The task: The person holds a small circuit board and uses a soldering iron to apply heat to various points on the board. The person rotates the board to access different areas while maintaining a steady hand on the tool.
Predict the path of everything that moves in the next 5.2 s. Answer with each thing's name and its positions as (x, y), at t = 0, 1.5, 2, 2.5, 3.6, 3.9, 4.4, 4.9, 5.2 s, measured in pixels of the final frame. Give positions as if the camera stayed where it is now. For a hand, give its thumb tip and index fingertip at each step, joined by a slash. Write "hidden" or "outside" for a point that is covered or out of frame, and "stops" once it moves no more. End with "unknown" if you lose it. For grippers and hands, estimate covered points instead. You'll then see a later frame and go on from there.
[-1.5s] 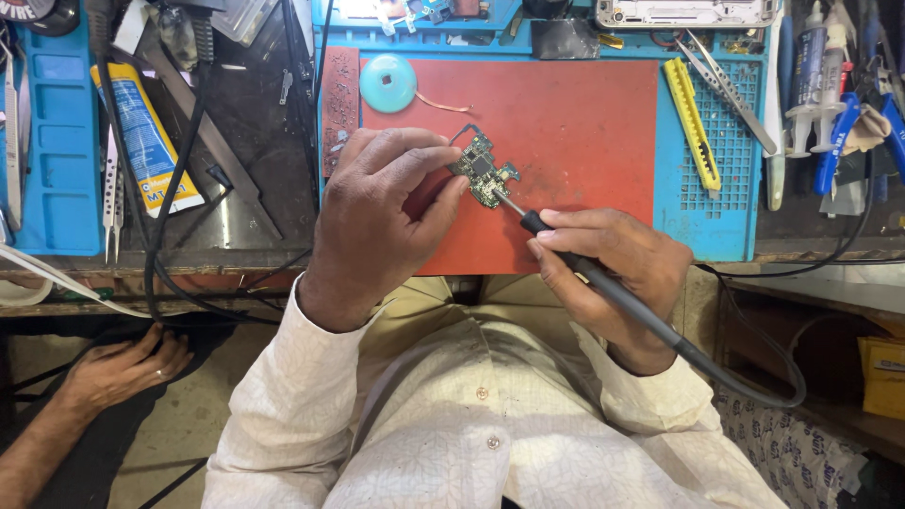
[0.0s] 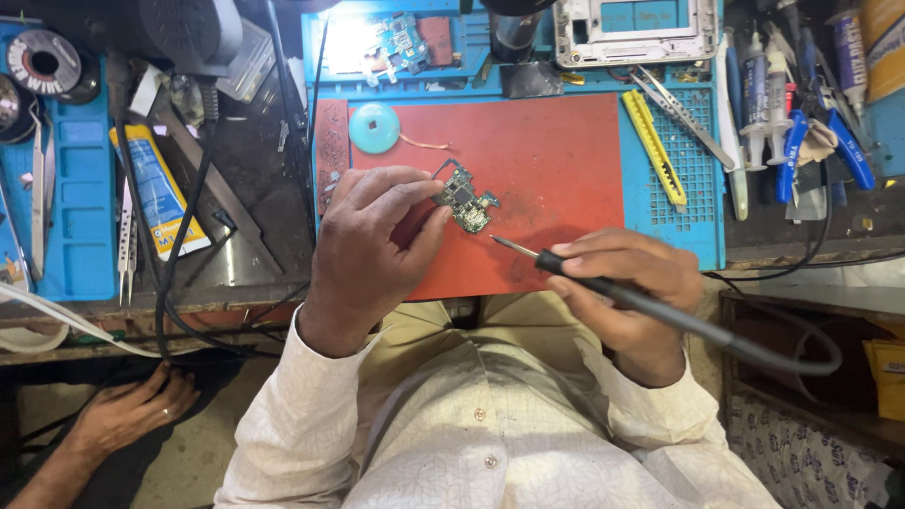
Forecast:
right hand: (557, 279)/(571, 261) (644, 227)/(649, 214) (635, 244)/(650, 225) (624, 250)/(649, 233) (542, 271)/(545, 253) (538, 271)/(541, 253) (538, 269)/(541, 252) stops

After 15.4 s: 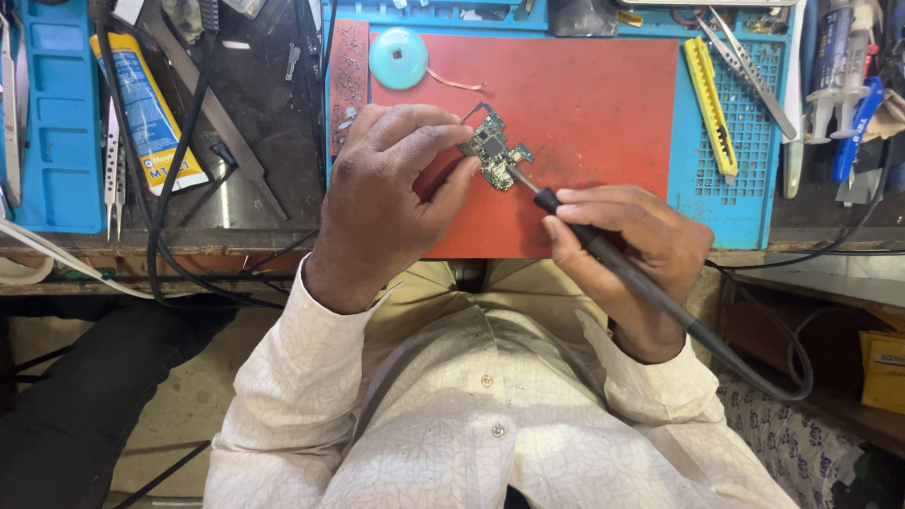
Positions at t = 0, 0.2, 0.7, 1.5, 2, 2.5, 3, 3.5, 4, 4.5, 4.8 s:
left hand: (471, 165)/(465, 135) (473, 163)/(466, 135) (473, 165)/(464, 134) (473, 164)/(465, 134) (469, 164)/(464, 138) (473, 173)/(467, 132) (483, 183)/(479, 97) (478, 189)/(471, 116) (476, 194)/(467, 103) (483, 196)/(468, 103) (484, 196)/(469, 99)
right hand: (549, 229)/(563, 211) (549, 226)/(566, 208) (544, 230)/(560, 210) (542, 232)/(558, 212) (546, 226)/(561, 208) (585, 221)/(598, 208) (560, 202)/(586, 170) (562, 198)/(571, 178) (553, 209)/(564, 184) (538, 220)/(552, 195) (545, 219)/(555, 194)

